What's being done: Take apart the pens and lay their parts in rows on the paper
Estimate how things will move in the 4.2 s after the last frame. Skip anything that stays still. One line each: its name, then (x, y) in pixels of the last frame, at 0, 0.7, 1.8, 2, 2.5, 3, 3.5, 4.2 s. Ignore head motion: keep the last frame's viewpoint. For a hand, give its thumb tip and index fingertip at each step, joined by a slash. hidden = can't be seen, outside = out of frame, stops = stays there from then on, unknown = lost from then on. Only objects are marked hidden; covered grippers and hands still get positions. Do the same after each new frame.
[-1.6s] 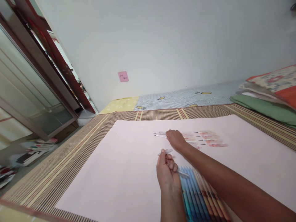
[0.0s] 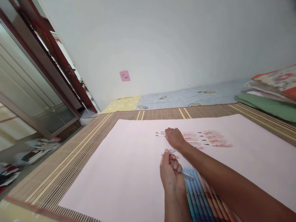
translucent pen front section: (170, 152) (170, 152) (169, 153) (172, 153) (167, 137) (163, 138) stops
right hand: (166, 135)/(167, 134) (164, 134)/(165, 133) (175, 151)/(173, 152) (179, 153)/(177, 155) (172, 136)/(171, 137) (168, 138)/(166, 138) stops

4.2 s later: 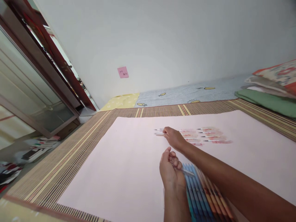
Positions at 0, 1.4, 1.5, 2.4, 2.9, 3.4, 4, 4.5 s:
white pen refill with dark tip: (161, 134) (161, 134) (161, 134) (161, 134) (161, 134) (162, 141) (161, 134) (161, 133)
right hand: (166, 134)/(164, 134) (168, 133)/(168, 134) (168, 133)/(168, 133) (169, 132)/(168, 133) (169, 132)/(168, 133) (168, 139)/(168, 141) (167, 134)/(166, 135) (166, 133)/(166, 133)

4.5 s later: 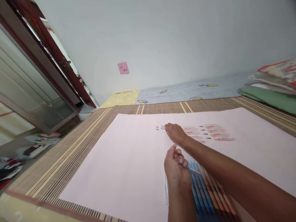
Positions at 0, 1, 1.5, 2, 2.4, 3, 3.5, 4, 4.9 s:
translucent grey pen barrel: (193, 170) (195, 171) (195, 171) (195, 172) (196, 172) (196, 172) (197, 172) (196, 172) (174, 160)
left hand: (174, 146)/(175, 146) (175, 146)/(176, 147) (176, 146)/(176, 146) (176, 146)/(177, 147) (177, 147)/(177, 147) (177, 146)/(178, 147) (178, 145)/(178, 147) (178, 146)/(178, 147) (161, 146)/(160, 146)
right hand: (168, 130)/(167, 130) (175, 131)/(175, 132) (170, 130)/(170, 127) (165, 131)/(163, 127) (166, 131)/(162, 127) (175, 130)/(175, 133) (166, 130)/(165, 131) (165, 131)/(163, 132) (179, 163)/(175, 162)

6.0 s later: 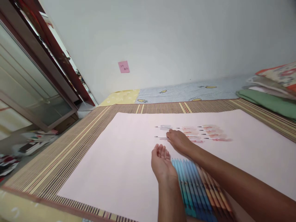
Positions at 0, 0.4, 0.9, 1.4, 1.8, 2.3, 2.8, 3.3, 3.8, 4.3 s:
white pen refill with dark tip: (162, 137) (163, 135) (164, 132) stops
translucent grey pen barrel: (165, 139) (164, 133) stops
left hand: (156, 147)/(157, 145) (158, 147)/(160, 145) (160, 147)/(162, 145) (162, 147)/(164, 145) (164, 147)/(165, 145) (165, 147)/(166, 145) stops
right hand: (169, 140)/(169, 139) (168, 136)/(168, 136) (170, 135)/(171, 134) (170, 134)/(170, 133) (170, 133)/(171, 132) (169, 132)/(169, 132) (169, 131)/(170, 131) (176, 130)/(174, 130) (169, 131)/(169, 132) (168, 132)/(168, 132)

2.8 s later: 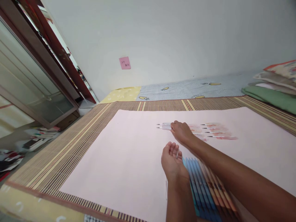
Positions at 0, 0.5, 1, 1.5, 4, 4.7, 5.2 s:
pale grey pen with refill: hidden hidden hidden hidden (168, 180) (168, 180) (165, 173)
left hand: (168, 145)/(170, 143) (168, 145)/(170, 143) (170, 145)/(171, 143) (169, 145)/(171, 143) outside outside (161, 166)/(160, 165)
right hand: (172, 129)/(172, 129) (179, 127)/(177, 127) (172, 129)/(171, 130) (170, 129)/(170, 129) outside outside outside

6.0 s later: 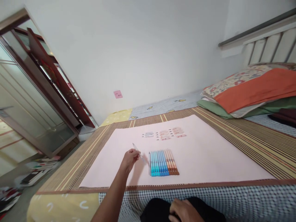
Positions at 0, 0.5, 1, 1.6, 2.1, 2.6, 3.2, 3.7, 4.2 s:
pale grey pen with refill: (137, 150) (149, 138) (155, 139) stops
left hand: (142, 150)/(138, 154) (151, 138)/(149, 137) (150, 140)/(150, 140) (148, 137)/(152, 146) (148, 137)/(152, 144) (149, 137)/(150, 140) (153, 138)/(153, 139) (152, 137)/(153, 143) (151, 136)/(152, 143)
right hand: (172, 212)/(171, 214) (156, 137)/(157, 141) (154, 136)/(156, 139) (154, 136)/(156, 139) (154, 137)/(156, 141) stops

